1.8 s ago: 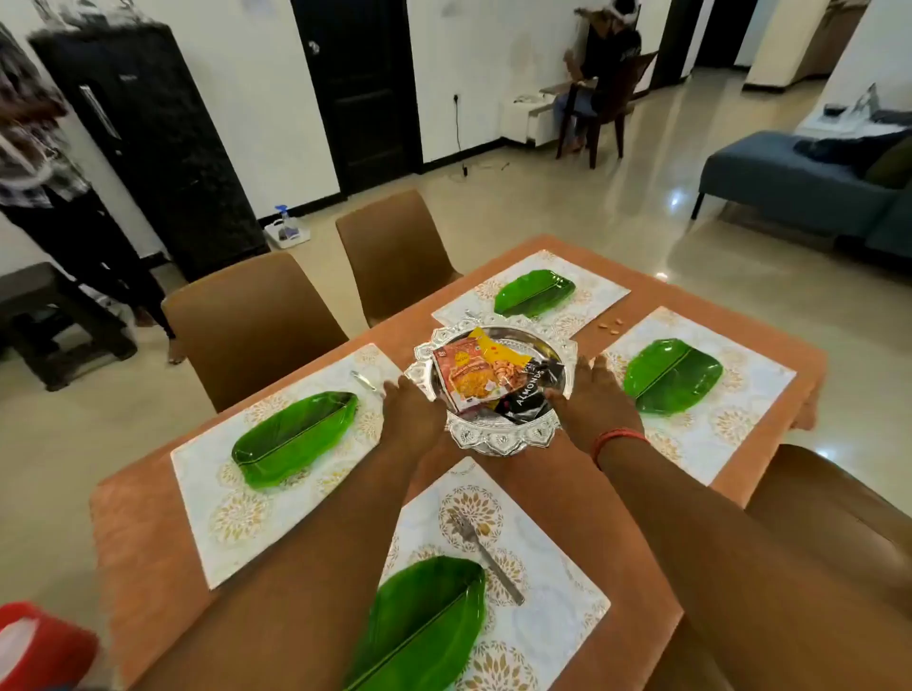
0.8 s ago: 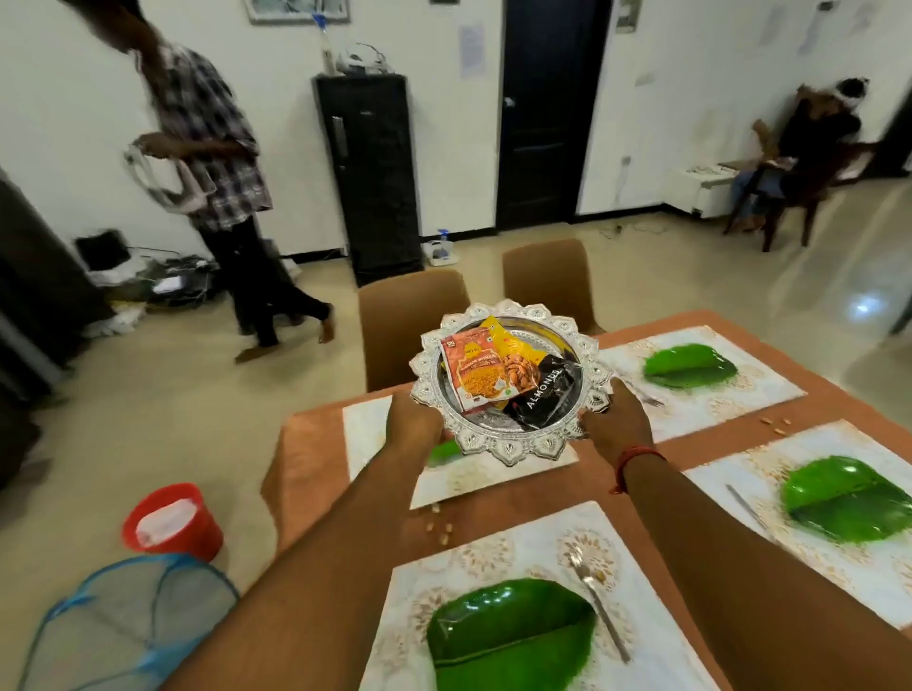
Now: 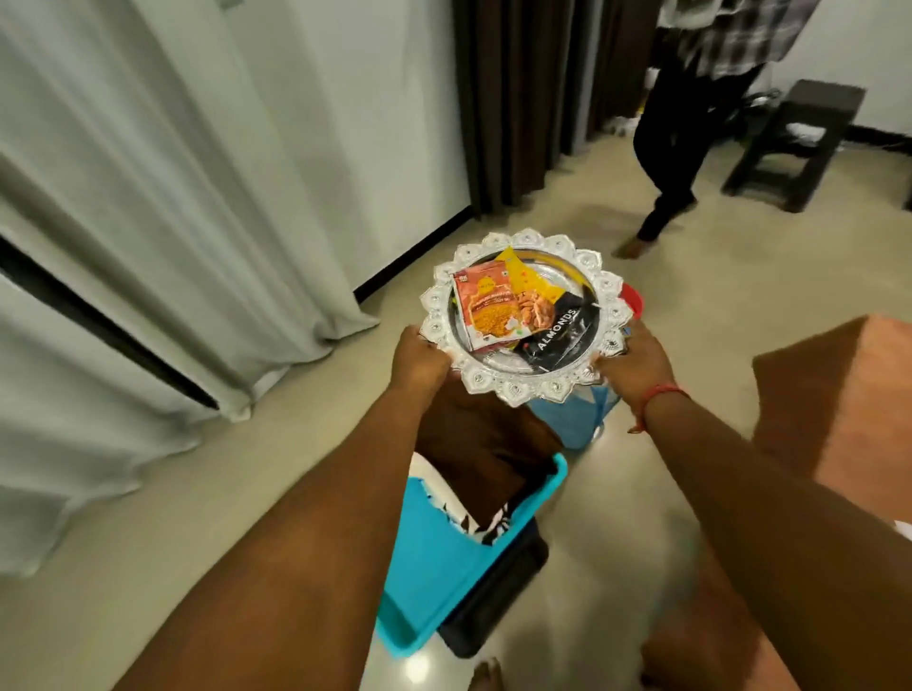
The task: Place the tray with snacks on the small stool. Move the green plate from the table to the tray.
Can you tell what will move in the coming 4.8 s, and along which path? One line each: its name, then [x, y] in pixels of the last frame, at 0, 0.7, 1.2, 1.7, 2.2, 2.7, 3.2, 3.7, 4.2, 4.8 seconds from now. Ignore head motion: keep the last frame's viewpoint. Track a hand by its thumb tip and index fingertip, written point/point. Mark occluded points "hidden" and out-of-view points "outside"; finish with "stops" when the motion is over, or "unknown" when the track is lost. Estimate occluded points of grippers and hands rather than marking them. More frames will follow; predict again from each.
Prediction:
ornate silver tray with snack packets: [524, 313] [360, 515] [358, 538] [366, 545] [370, 544] [366, 552] hidden hidden hidden hidden
left hand: [448, 363]/[440, 339] [315, 597]/[296, 581] [320, 616]/[312, 605] [333, 617]/[322, 613] [319, 607]/[304, 615] [372, 507]/[354, 465] [704, 402]/[692, 322] outside outside outside
right hand: [587, 357]/[601, 322] [441, 528]/[443, 505] [437, 549]/[443, 524] [448, 554]/[454, 531] [439, 556]/[457, 534] [431, 487]/[463, 447] [781, 412]/[874, 370] outside outside outside

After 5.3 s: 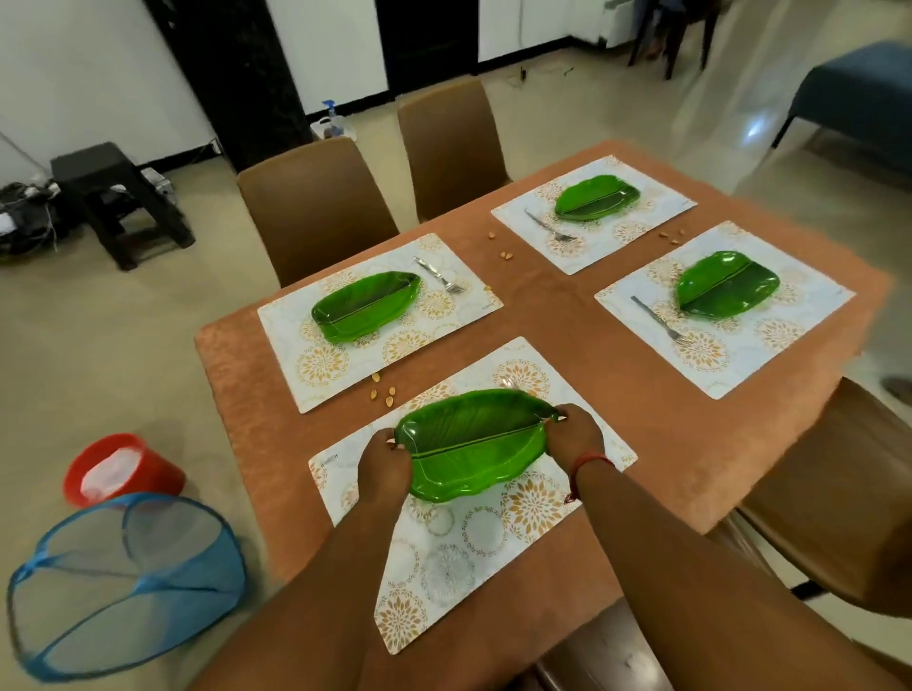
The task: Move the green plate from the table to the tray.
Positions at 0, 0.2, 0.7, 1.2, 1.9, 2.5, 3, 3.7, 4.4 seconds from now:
green leaf-shaped plate: [475, 443] [518, 445] outside outside outside outside outside outside outside
left hand: [403, 447]/[408, 432] [441, 439]/[451, 420] [764, 585]/[770, 568] outside outside outside outside outside [906, 164]/[885, 167]
right hand: [552, 424]/[546, 413] [612, 444]/[605, 436] outside outside outside outside outside outside outside

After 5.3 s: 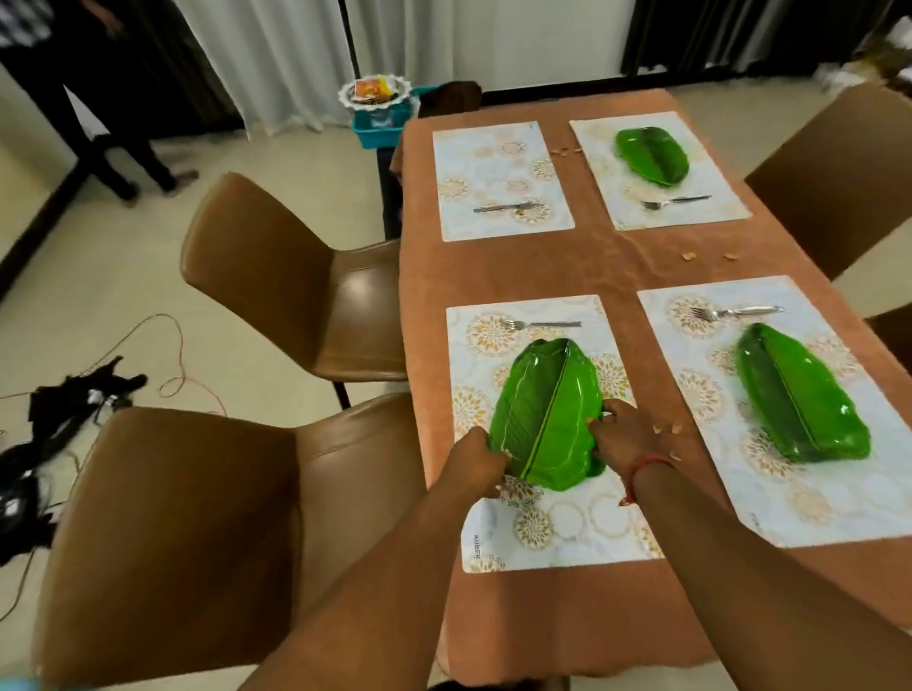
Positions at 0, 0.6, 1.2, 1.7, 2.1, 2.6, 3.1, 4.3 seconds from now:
green leaf-shaped plate: [547, 413] [552, 410] [553, 408] [592, 390] [685, 396] [785, 384] [801, 386] [853, 376]
left hand: [507, 457]/[498, 451] [521, 450]/[509, 466] [526, 432]/[520, 426] [550, 417]/[554, 405] [634, 421]/[641, 408] [747, 408]/[756, 396] [767, 402]/[763, 408] [826, 393]/[818, 371]
right hand: [589, 423]/[583, 416] [593, 405]/[591, 392] [595, 412]/[587, 399] [643, 395]/[621, 379] [737, 412]/[718, 399] [836, 395]/[815, 374] [848, 401]/[834, 378] [907, 399]/[888, 368]

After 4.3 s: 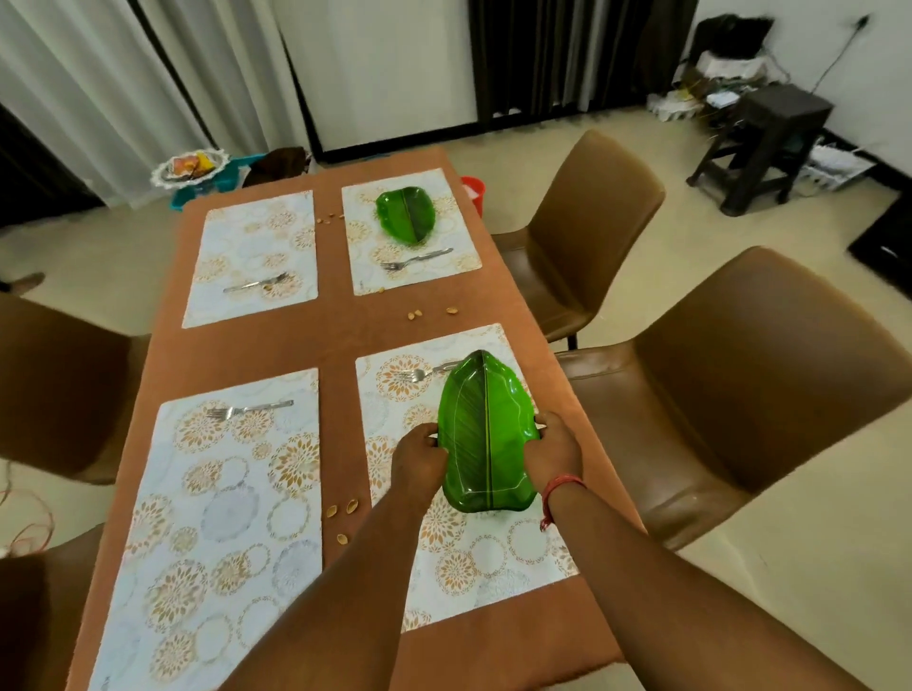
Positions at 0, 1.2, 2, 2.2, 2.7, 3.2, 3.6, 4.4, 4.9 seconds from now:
green leaf-shaped plate: [486, 432] outside outside outside outside outside [789, 71] [576, 56] [476, 67]
left hand: [445, 457]/[450, 432] outside outside outside outside [903, 99]/[884, 102] [776, 71]/[768, 76] [568, 65]/[570, 66] [477, 79]/[482, 76]
right hand: [537, 448]/[533, 415] outside outside outside outside outside [813, 70]/[803, 63] [591, 52]/[583, 46] [484, 64]/[476, 59]

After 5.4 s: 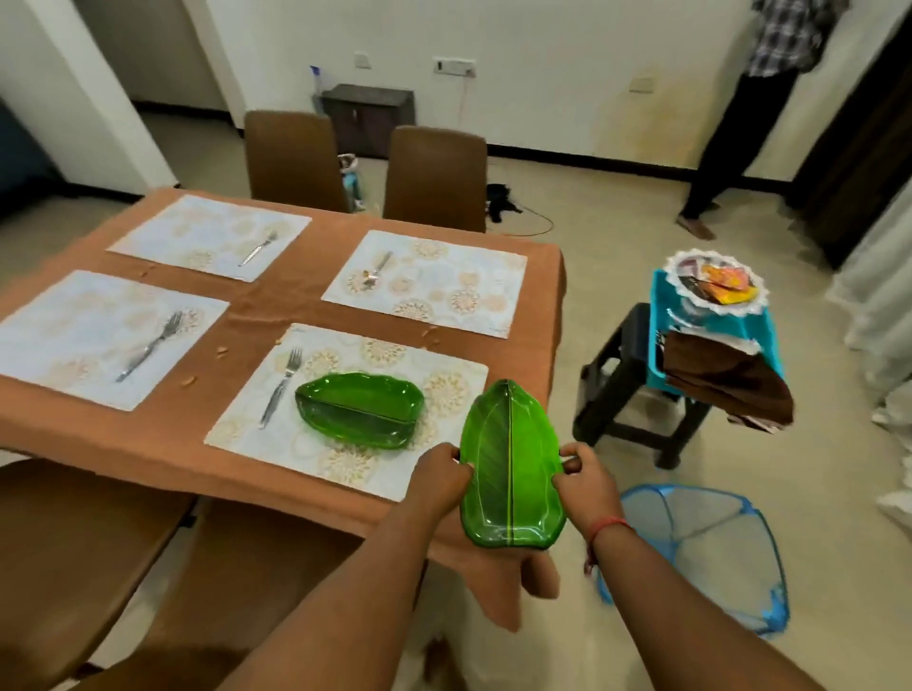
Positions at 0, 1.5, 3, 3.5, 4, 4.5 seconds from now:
green leaf-shaped plate: [510, 466] [359, 399] [411, 344] [597, 390] outside outside
left hand: [470, 466]/[467, 464] [351, 426]/[356, 427] [392, 362]/[390, 367] [569, 385]/[560, 394] [892, 621]/[874, 627] outside
right hand: [560, 482]/[554, 458] [383, 372]/[368, 363] [447, 330]/[429, 319] [641, 419]/[641, 401] outside outside

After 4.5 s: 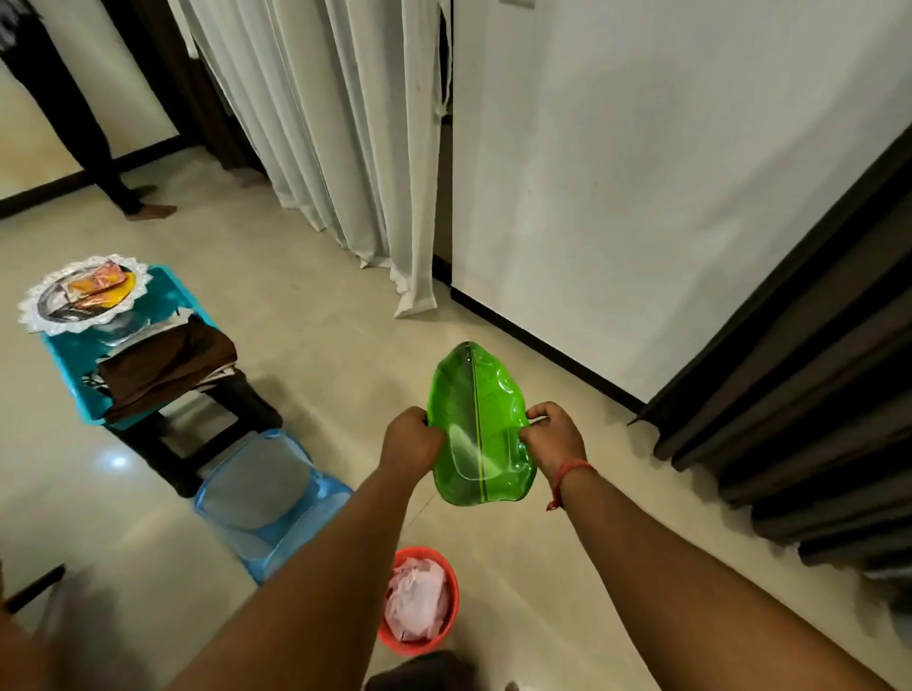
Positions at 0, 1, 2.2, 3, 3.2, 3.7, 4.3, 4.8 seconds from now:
green leaf-shaped plate: [479, 425] [365, 200] [90, 206] [70, 271] [74, 279] [78, 283] [70, 275] [60, 248]
left hand: [435, 433]/[435, 435] [339, 217]/[341, 219] [100, 234]/[100, 241] [92, 288]/[88, 288] [97, 293]/[96, 297] [95, 298]/[104, 304] [72, 294]/[78, 311] outside
right hand: [523, 439]/[523, 421] [393, 199]/[389, 192] [114, 206]/[101, 209] [84, 266]/[75, 279] [87, 270]/[79, 284] [91, 275]/[90, 284] [72, 276]/[65, 286] outside

